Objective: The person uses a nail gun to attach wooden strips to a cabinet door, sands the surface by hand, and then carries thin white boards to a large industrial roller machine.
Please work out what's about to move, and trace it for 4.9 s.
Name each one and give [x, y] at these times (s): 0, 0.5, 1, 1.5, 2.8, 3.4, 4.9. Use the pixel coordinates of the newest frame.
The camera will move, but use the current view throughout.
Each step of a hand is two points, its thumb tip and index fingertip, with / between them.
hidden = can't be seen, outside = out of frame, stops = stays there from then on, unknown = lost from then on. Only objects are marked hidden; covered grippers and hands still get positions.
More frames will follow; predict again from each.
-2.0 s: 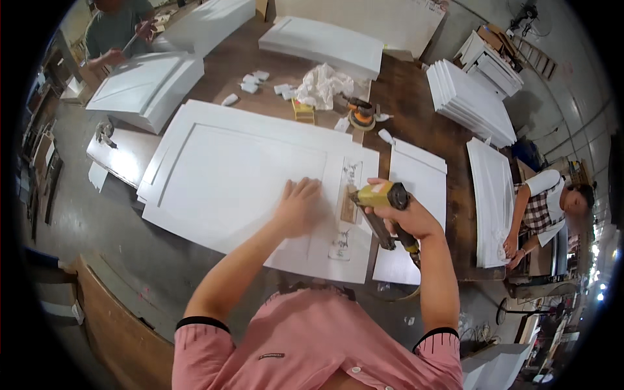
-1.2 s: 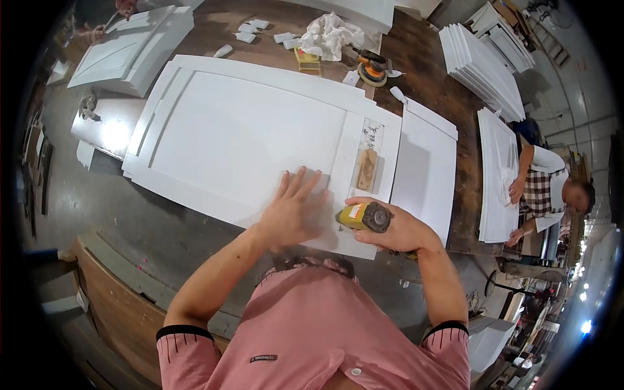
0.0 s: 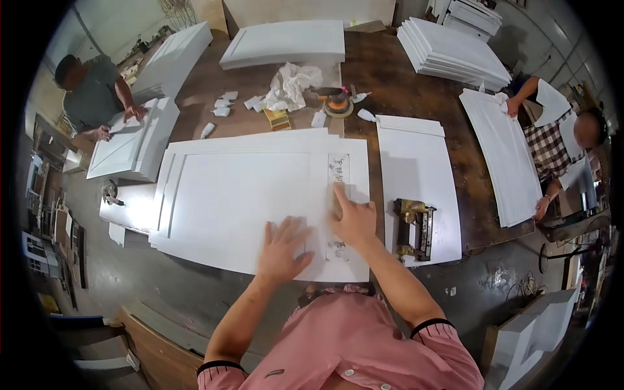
clear template with wooden handle: [338, 205] [409, 188] [406, 201] [412, 216] stops
white cabinet door: [263, 210] [263, 210] [244, 209] [260, 154] outside outside outside
left hand: [309, 253]/[309, 228] [313, 255]/[308, 229] [275, 281]/[290, 259] [249, 228]/[226, 208] outside outside outside
right hand: [330, 216]/[338, 187] [405, 190]/[415, 171] [395, 231]/[398, 204] [354, 213]/[365, 184] [291, 372]/[279, 364] outside outside

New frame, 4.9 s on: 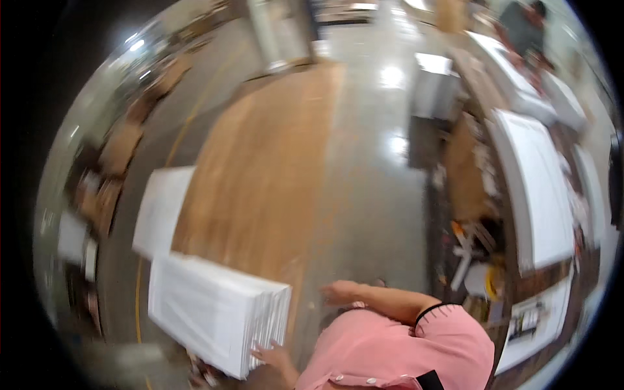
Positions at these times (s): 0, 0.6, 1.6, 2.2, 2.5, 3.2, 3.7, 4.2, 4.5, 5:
clear template with wooden handle: [527, 308] [527, 308] [527, 308] [527, 308] [540, 311] [556, 251] [560, 247] stops
white cabinet door: [538, 185] [538, 185] [579, 169] [543, 202] [535, 203] stops
white wooden strip: [566, 302] [566, 302] [566, 302] [566, 302] [566, 302] [566, 302] [566, 302] [553, 312] [576, 292] [562, 235]
left hand: [272, 342]/[254, 342] [439, 197]/[448, 180] [565, 120]/[572, 98] [524, 122]/[516, 120] [524, 150]/[528, 140] [539, 233]/[545, 225] [537, 227]/[544, 222] unknown
right hand: [326, 303]/[318, 290] [532, 249]/[543, 251] [582, 277]/[583, 280] [561, 261]/[562, 268] [540, 308]/[544, 315] [551, 251]/[558, 252] [557, 290]/[563, 289] [554, 312]/[556, 318] [580, 297]/[578, 295] [559, 236]/[557, 235]

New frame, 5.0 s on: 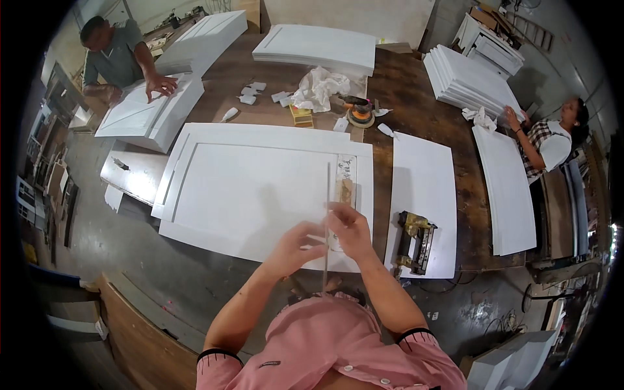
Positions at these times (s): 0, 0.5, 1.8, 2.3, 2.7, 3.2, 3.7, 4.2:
yellow and black nail gun: [414, 242] [414, 242] [414, 242] [414, 242] [414, 242] [414, 242] [415, 238] [431, 231]
white wooden strip: [328, 224] [314, 214] [330, 197] [330, 197] [328, 196] [327, 192] [325, 197] [325, 197]
left hand: [323, 248]/[323, 233] [319, 223]/[310, 206] [329, 214]/[331, 192] [329, 239]/[330, 207] [327, 249]/[332, 212] [320, 213]/[330, 166] [317, 209]/[326, 164] [326, 210]/[321, 164]
right hand: [327, 216]/[326, 208] [341, 203]/[344, 184] [345, 204]/[355, 180] [349, 199]/[355, 179] [346, 201]/[354, 181] [346, 203]/[351, 183] [393, 216]/[409, 204] [427, 212]/[438, 202]

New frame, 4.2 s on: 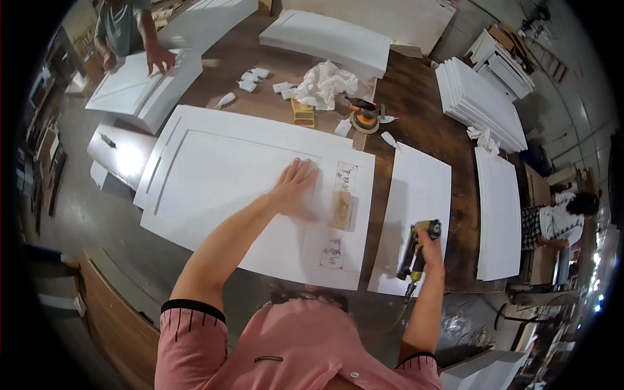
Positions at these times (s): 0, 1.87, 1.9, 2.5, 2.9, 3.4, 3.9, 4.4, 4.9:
yellow and black nail gun: [418, 249] [358, 261] [355, 260] [348, 256] [408, 241] [399, 251] stops
clear template with wooden handle: [340, 213] [340, 213] [340, 213] [340, 213] [340, 213] [338, 213] [339, 212] [410, 211] [403, 218]
left hand: [315, 218]/[315, 169] [300, 273]/[303, 230] [299, 273]/[303, 230] [301, 272]/[303, 229] [305, 265]/[306, 229] [303, 261]/[309, 236] [302, 258]/[308, 233] [304, 259]/[311, 233] [268, 264]/[284, 250]
right hand: [418, 230]/[430, 220] [345, 274]/[344, 243] [341, 274]/[339, 244] [330, 272]/[326, 239] [394, 232]/[417, 216] [329, 221]/[340, 196] [326, 223]/[329, 209] [405, 214]/[413, 204] [365, 260]/[372, 238]

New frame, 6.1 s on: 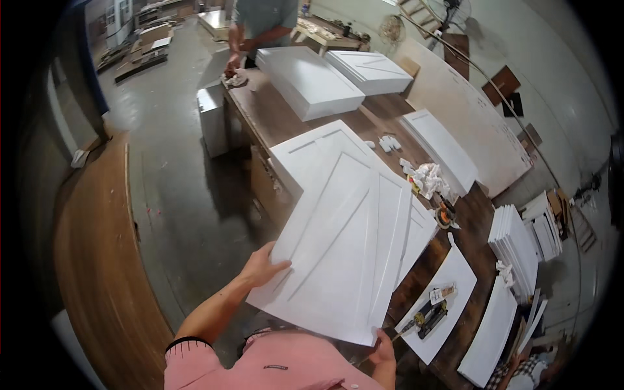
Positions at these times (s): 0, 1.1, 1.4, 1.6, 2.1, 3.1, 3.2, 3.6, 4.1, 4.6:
right hand: [378, 327]/[367, 321] outside unknown

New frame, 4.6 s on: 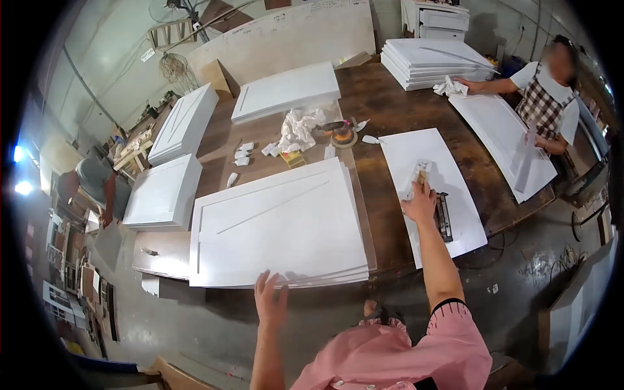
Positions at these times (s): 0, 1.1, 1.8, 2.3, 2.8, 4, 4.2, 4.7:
yellow and black nail gun: [439, 214] [439, 214] [434, 214] [378, 203] [382, 207] [382, 207] hidden hidden
clear template with wooden handle: [420, 181] [366, 189] [366, 189] [366, 189] [366, 189] hidden hidden hidden
thin white board: [432, 193] [432, 193] [432, 193] [432, 193] [435, 201] [517, 349] [538, 337] [579, 300]
left hand: [284, 288]/[277, 275] [277, 286]/[265, 273] [276, 285]/[262, 270] [271, 288]/[260, 269] [272, 283]/[258, 264] [484, 337]/[492, 321] [512, 328]/[516, 315] [575, 285]/[576, 279]
right hand: [408, 198]/[417, 181] [366, 236]/[369, 226] [421, 231]/[432, 217] [371, 220]/[376, 212] [452, 252]/[461, 255] [517, 375]/[507, 383] [539, 354]/[533, 362] [581, 314]/[576, 323]

